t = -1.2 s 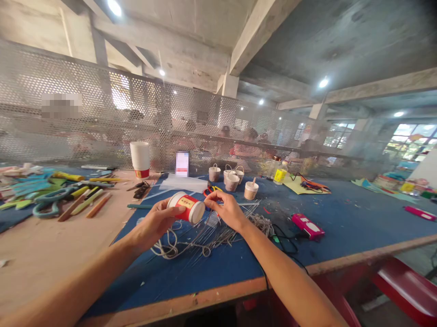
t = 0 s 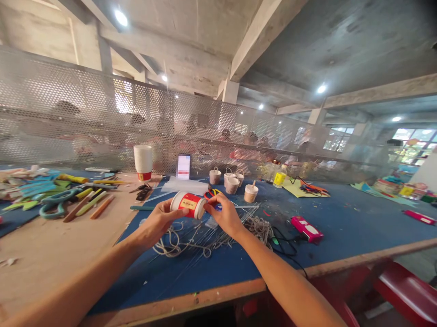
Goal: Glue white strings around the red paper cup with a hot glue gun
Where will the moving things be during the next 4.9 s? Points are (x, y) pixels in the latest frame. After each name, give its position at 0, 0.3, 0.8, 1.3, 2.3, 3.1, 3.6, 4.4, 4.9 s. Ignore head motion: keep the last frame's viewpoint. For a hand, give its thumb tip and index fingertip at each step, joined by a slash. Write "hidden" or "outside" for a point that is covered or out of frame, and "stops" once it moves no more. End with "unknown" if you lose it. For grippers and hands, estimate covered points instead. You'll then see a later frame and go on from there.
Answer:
red and white paper cup: (189, 204) (191, 206) (190, 209) (186, 210) (186, 209) (181, 199) (183, 197) (178, 198) (179, 198)
blue hot glue gun: hidden (216, 207) (216, 207) hidden hidden (220, 212) (221, 208) (217, 183) (215, 198)
left hand: (190, 209)/(193, 203) (188, 203)/(194, 203) (189, 206)/(191, 206) (185, 205)/(191, 203) (183, 203)/(190, 201) (182, 199)/(184, 197) stops
right hand: (204, 204)/(208, 206) (206, 204)/(208, 205) (205, 209)/(202, 201) (201, 212)/(203, 207) (199, 215)/(203, 213) (218, 202)/(219, 204) (222, 216)/(234, 222) (217, 196)/(218, 196) (212, 205)/(213, 205)

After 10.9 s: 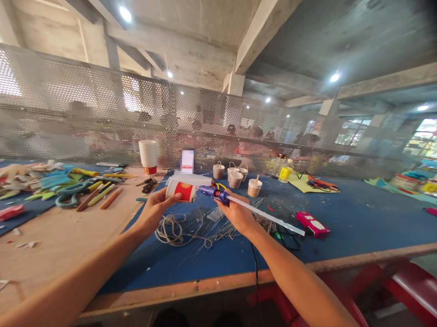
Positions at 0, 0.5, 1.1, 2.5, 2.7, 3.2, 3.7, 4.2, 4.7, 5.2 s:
red and white paper cup: (181, 191) (181, 191) (178, 190) (191, 188) (192, 190) (197, 196) stops
blue hot glue gun: (216, 193) (222, 187) (222, 190) hidden (222, 207) stops
white string: (174, 231) (174, 231) (174, 231) (178, 232) (179, 231) (187, 231) stops
left hand: (183, 195)/(185, 191) (182, 194)/(184, 190) (179, 191)/(181, 189) (193, 188)/(194, 187) (195, 190)/(195, 189) (198, 195)/(200, 194) stops
right hand: (216, 200)/(220, 199) (218, 194)/(222, 193) (223, 195)/(226, 202) (207, 198)/(210, 195) (210, 196)/(212, 194) (213, 191)/(213, 193) stops

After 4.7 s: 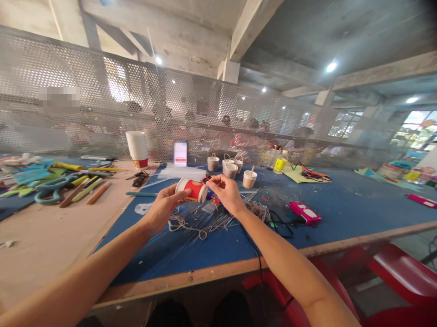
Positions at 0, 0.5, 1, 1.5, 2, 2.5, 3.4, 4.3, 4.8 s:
left hand: (193, 189)/(196, 186) (192, 190)/(195, 187) (192, 190)/(195, 187) (191, 190)/(193, 189) (189, 189)/(191, 188) (188, 188)/(192, 185) (186, 187)/(191, 184) (182, 182)/(191, 184) (191, 191)/(192, 191)

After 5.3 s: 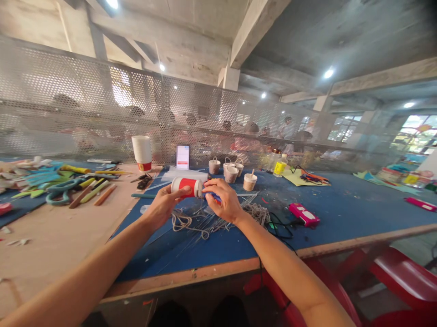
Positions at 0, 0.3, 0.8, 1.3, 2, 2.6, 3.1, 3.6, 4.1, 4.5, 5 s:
red and white paper cup: (186, 188) (187, 186) (187, 186) (182, 183) (183, 185) (183, 185) (179, 182) stops
blue hot glue gun: (216, 197) (216, 197) (218, 200) (220, 184) (222, 170) (219, 183) (213, 188) stops
left hand: (192, 189)/(192, 187) (191, 188)/(191, 186) (191, 189)/(190, 188) (185, 185)/(185, 183) stops
right hand: (209, 194)/(204, 193) (226, 191)/(230, 195) (220, 203)/(234, 210) (227, 184)/(230, 192) (222, 183)/(219, 183) (212, 193)/(215, 195) stops

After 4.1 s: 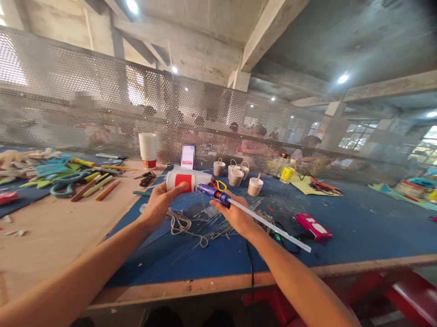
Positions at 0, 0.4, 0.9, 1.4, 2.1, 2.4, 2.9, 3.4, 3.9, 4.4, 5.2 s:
blue hot glue gun: (216, 194) (216, 194) (217, 193) (218, 191) (219, 191) (219, 191) (219, 191) (219, 190) (233, 183) (223, 194) hidden
right hand: (211, 202)/(217, 202) (212, 201)/(218, 201) (213, 200)/(220, 200) (214, 199)/(221, 201) (214, 198)/(222, 200) (215, 197)/(222, 199) (215, 198)/(221, 201) (215, 198)/(219, 204) (229, 188)/(228, 196) (223, 197)/(231, 207) (198, 198)/(204, 196)

